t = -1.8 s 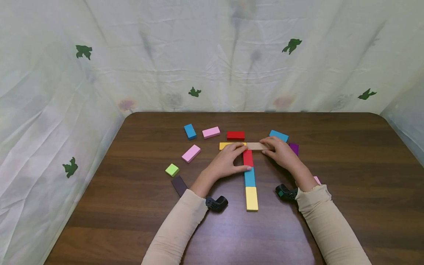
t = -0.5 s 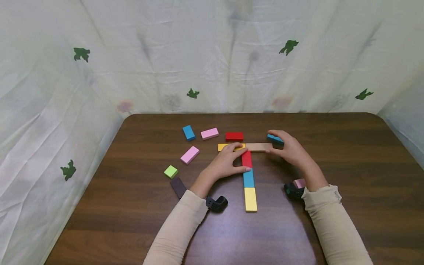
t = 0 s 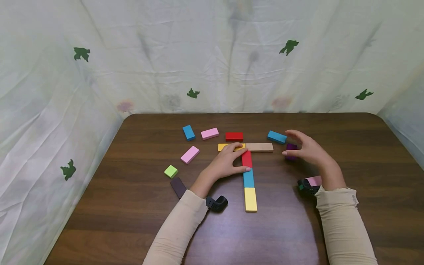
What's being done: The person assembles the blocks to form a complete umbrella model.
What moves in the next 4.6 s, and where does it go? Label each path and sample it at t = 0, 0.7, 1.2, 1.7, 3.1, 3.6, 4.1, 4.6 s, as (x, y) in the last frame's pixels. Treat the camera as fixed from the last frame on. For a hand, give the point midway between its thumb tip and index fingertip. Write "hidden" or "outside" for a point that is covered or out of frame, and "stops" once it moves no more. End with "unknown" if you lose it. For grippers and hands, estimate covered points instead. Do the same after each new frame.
purple block: (291, 150) (292, 151) (291, 149) (284, 150) (277, 145) stops
right hand: (277, 142) (282, 151) (281, 148) (275, 150) (269, 143) stops

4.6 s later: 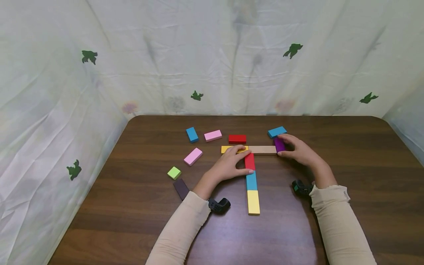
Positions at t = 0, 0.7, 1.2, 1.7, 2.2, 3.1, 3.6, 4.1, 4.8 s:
right hand: (272, 144) (275, 130) (276, 127) (276, 129) (275, 130) (271, 130) (268, 130) stops

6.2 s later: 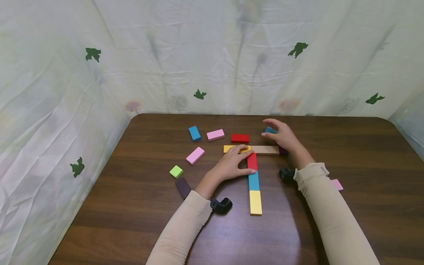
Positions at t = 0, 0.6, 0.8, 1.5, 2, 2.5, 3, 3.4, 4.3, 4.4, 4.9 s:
red block: (240, 138) (240, 138) (240, 138) (241, 137) (243, 133) (250, 124) (257, 122) (257, 123) stops
right hand: (256, 128) (244, 132) (242, 134) (240, 135) (243, 131) (250, 124) (256, 122) (256, 122) stops

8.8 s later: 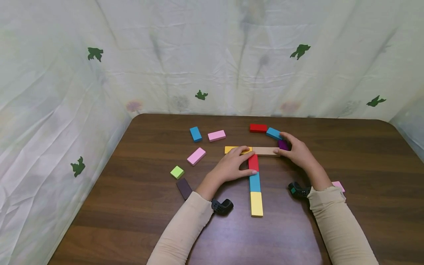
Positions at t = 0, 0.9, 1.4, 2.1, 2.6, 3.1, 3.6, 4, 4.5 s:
left hand: (249, 162) (247, 155) (241, 150) (217, 147) (200, 148) (192, 154) (194, 156) (195, 158) (196, 155)

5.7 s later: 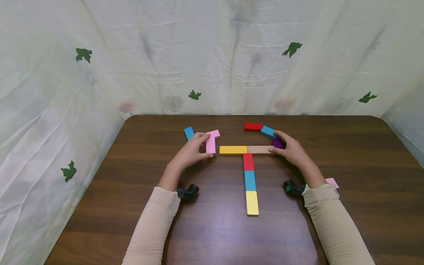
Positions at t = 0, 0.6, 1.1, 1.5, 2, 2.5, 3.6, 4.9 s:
pink block: (213, 134) (213, 134) (213, 134) (213, 134) (213, 134) (213, 134) (212, 133) (220, 129)
left hand: (206, 145) (208, 147) (208, 147) (209, 146) (210, 147) (210, 146) (202, 133) (212, 129)

